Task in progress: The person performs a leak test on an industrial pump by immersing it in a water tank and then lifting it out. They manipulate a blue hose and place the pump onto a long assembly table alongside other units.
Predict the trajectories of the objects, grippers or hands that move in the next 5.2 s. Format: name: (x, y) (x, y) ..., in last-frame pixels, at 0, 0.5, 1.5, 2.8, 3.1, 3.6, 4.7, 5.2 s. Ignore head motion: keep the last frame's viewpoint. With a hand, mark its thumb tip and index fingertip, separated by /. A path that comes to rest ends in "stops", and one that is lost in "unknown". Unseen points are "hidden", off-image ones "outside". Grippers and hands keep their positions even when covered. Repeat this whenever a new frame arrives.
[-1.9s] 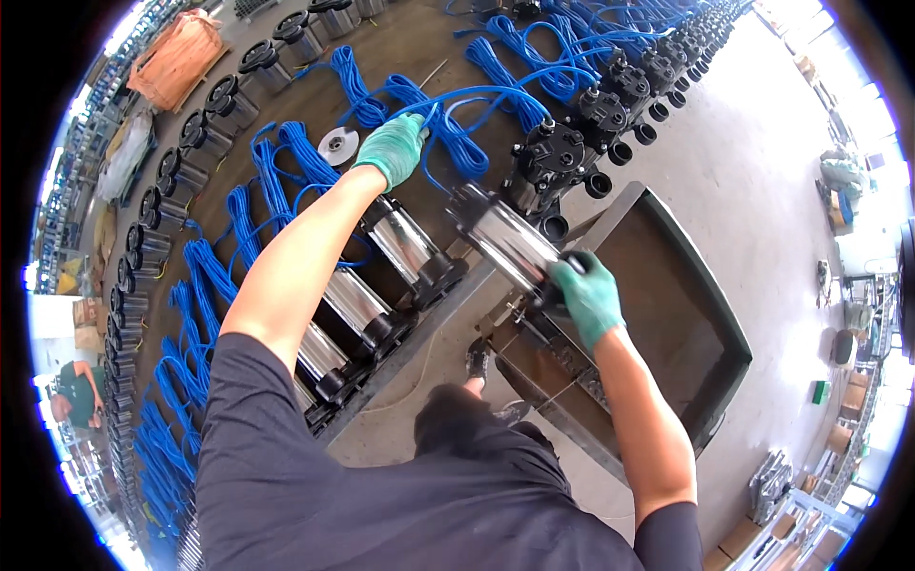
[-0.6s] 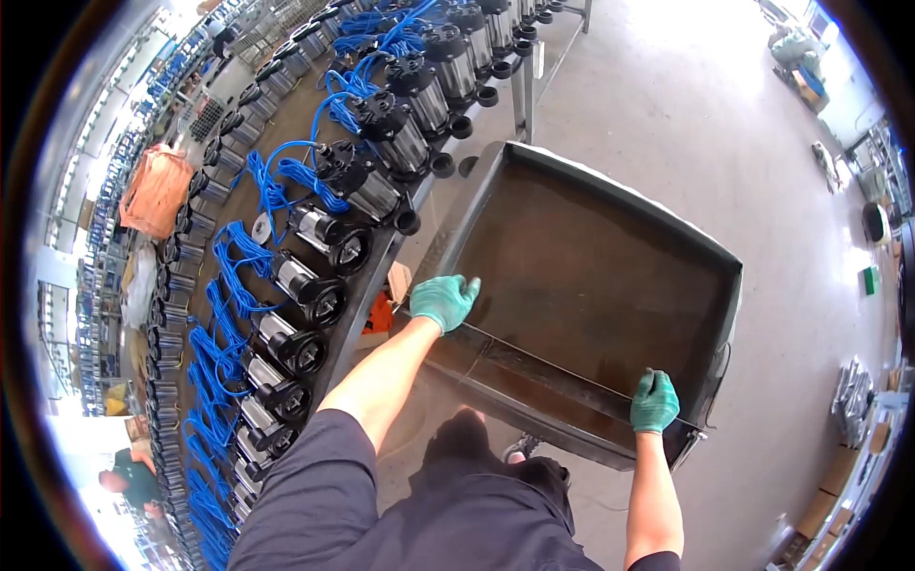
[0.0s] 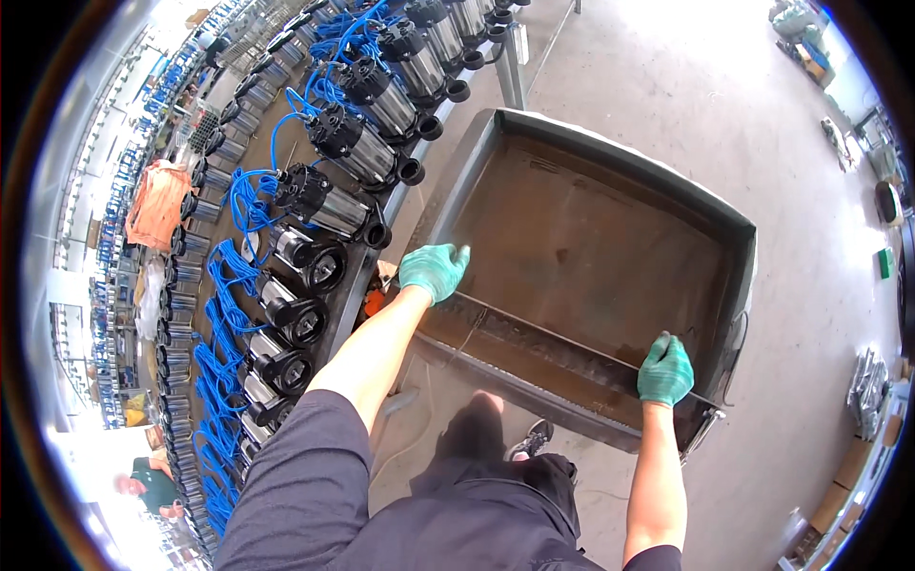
steel and black pump with blue cable: (329, 207) (329, 207) (329, 207) (329, 207) (330, 213) (405, 189) (596, 221) (593, 218)
rectangular metal water tank: (583, 271) (601, 223) (624, 161) (627, 179) stops
left hand: (464, 250)/(449, 260) (495, 191)/(480, 204) (532, 124)/(518, 140) (385, 130)/(380, 134) (274, 179)/(292, 181) (353, 138)/(381, 163) (517, 222)/(508, 234) (529, 247)/(522, 247)
right hand: (665, 334)/(663, 346) (694, 269)/(694, 281) (715, 198)/(718, 210) (718, 205)/(724, 219) (699, 191)/(702, 197) (621, 180)/(615, 186) (644, 200)/(653, 201) (639, 195)/(657, 196)

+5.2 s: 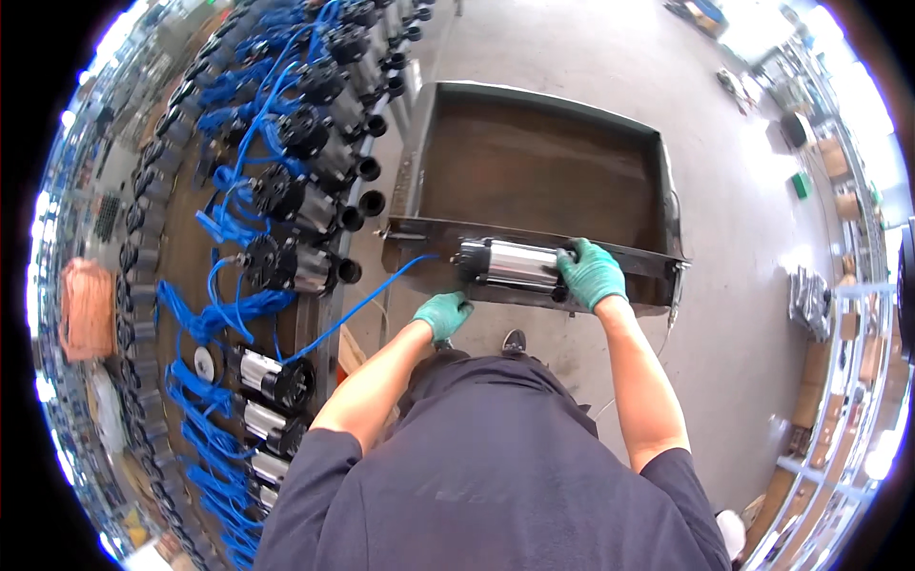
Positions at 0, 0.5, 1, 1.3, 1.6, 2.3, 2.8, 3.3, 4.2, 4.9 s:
steel and black pump with blue cable: (518, 267) (499, 262) (490, 261) (488, 261) (487, 262) (508, 261) (528, 255) (504, 264) stops
metal test fitting with cross handle: (675, 268) (673, 284) (664, 285) (595, 286) (584, 280) (589, 283) (597, 281) (582, 280) stops
left hand: (466, 306)/(458, 304) (471, 273)/(443, 249) (469, 275)/(441, 256) (468, 274)/(440, 256) (467, 274)/(434, 253) (480, 275)/(429, 246) (493, 275)/(443, 248) (482, 274)/(451, 256) stops
right hand: (560, 251)/(574, 241) (660, 305)/(679, 303) (660, 298)/(657, 297) (599, 290)/(593, 284) (582, 278)/(577, 277) (596, 274)/(583, 280) (609, 265)/(592, 270) (588, 266)/(581, 282) (594, 260)/(577, 277) (592, 269)/(581, 286)

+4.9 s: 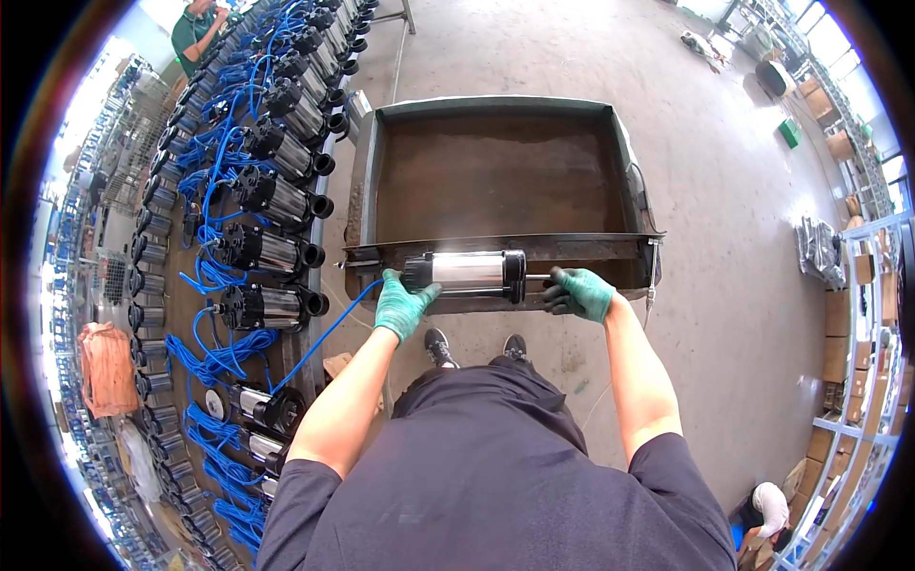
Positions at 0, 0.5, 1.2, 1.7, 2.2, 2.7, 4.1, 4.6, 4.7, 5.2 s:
steel and black pump with blue cable: (466, 273) (479, 268) (481, 264) (482, 263) (483, 263) (491, 259) (479, 270) (475, 274) (476, 273) (468, 278)
metal test fitting with cross handle: (543, 277) (553, 274) (559, 267) (559, 268) (563, 267) (567, 271) (557, 277) (554, 279) (558, 280) (550, 284)
thin air hose with metal coupler: (650, 298) hidden hidden hidden hidden (671, 282) (578, 337) (577, 339) (581, 341) (665, 327)
right hand: (555, 263)/(549, 282) (563, 277)/(555, 266) (566, 255)/(559, 262) (563, 256)/(563, 272) (567, 251)/(563, 271) (645, 276)/(653, 279) (578, 263)/(580, 271) (579, 269)/(577, 272) (590, 278)/(588, 272) (657, 267)/(663, 270)

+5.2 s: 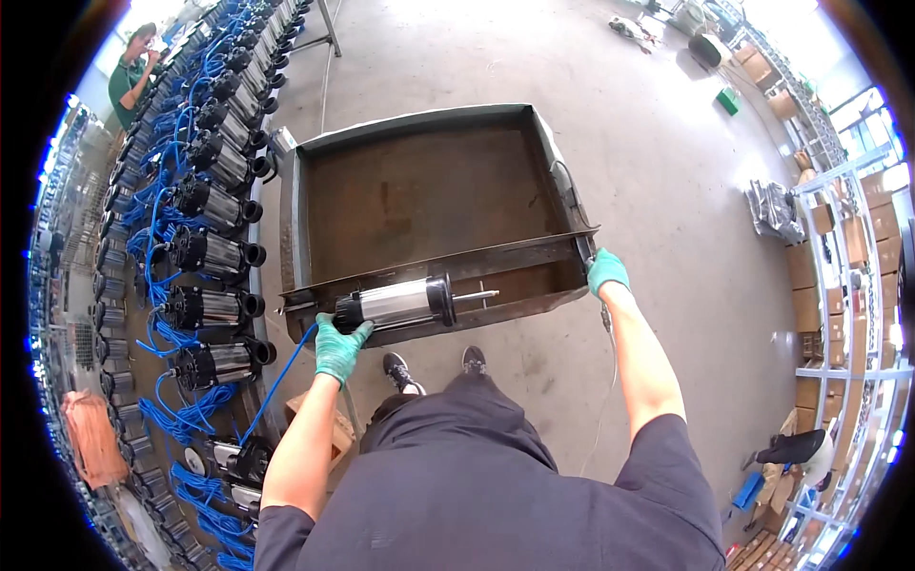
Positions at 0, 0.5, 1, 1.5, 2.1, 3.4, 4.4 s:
metal test fitting with cross handle: (296, 307) (296, 307) (306, 308) (320, 320) (320, 322) (323, 320) (332, 320)
thin air hose with metal coupler: (606, 317) (599, 305) (592, 293) stops
left hand: (368, 324)/(339, 315) (361, 325)/(331, 314) (294, 323)/(294, 306) (303, 316)/(311, 319) (305, 315)/(321, 312) (318, 330)/(323, 329) (326, 324)/(316, 314)
right hand: (588, 257)/(597, 259) (548, 235)/(558, 229) (429, 271)/(434, 268) stops

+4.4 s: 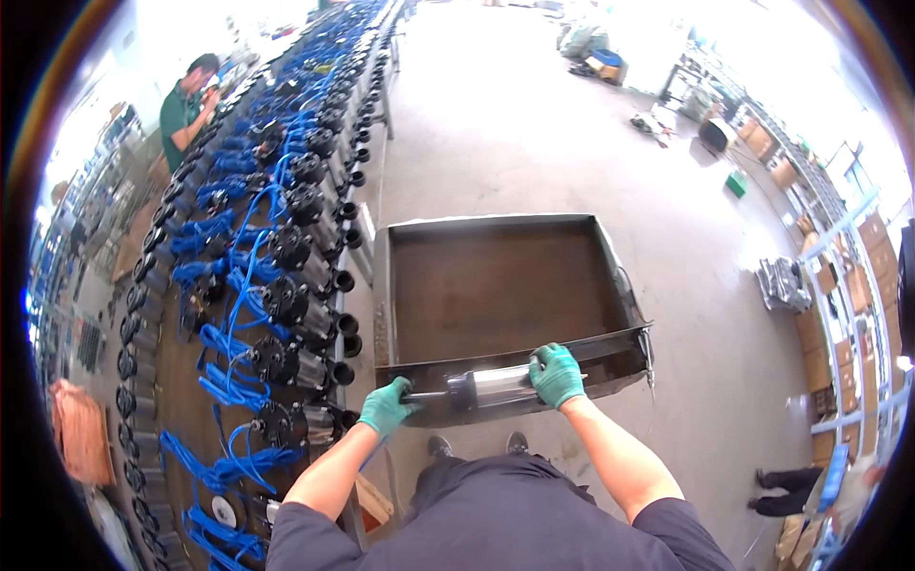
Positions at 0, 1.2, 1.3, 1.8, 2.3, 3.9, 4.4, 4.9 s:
metal test fitting with cross handle: (425, 395) (412, 395) (414, 394) (408, 394) (406, 395) (416, 398) (424, 399) (427, 398)
left hand: (416, 399)/(405, 389) (408, 403)/(397, 402) (405, 396)/(401, 408) (407, 407)/(401, 404) (400, 397)/(389, 396) (360, 391)/(373, 405) (387, 383)/(394, 397) (394, 383)/(399, 396)

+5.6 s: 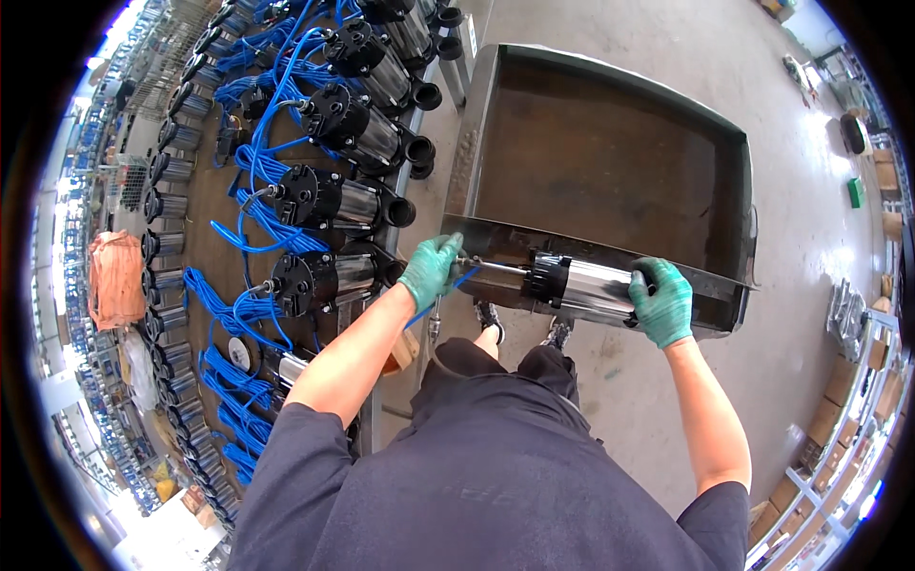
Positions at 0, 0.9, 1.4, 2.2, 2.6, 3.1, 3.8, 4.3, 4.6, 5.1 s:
steel and black pump with blue cable: (592, 290) (589, 282) (589, 282) (649, 275) (655, 216) (608, 206) (599, 194) stops
metal test fitting with cross handle: (495, 266) (484, 262) (484, 262) (539, 233) (571, 187) (543, 188) (533, 183) stops
thin air hose with metal coupler: hidden (737, 350) (733, 320) (730, 344) (730, 344) hidden hidden hidden hidden hidden
thin air hose with metal coupler: (433, 325) (447, 271) hidden hidden hidden hidden hidden hidden hidden hidden
left hand: (459, 235)/(461, 254) (456, 268)/(442, 247) (475, 297)/(477, 284) (474, 298)/(479, 265) (529, 198)/(536, 186) (520, 196)/(515, 193) (512, 196)/(503, 199) (506, 189)/(498, 195) stops
right hand: (636, 275)/(637, 267) (723, 351)/(727, 350) (724, 321)/(733, 316) (709, 274)/(703, 268) (695, 218)/(699, 211) (641, 206)/(645, 192) (696, 231)/(698, 222) (707, 237)/(710, 246) stops

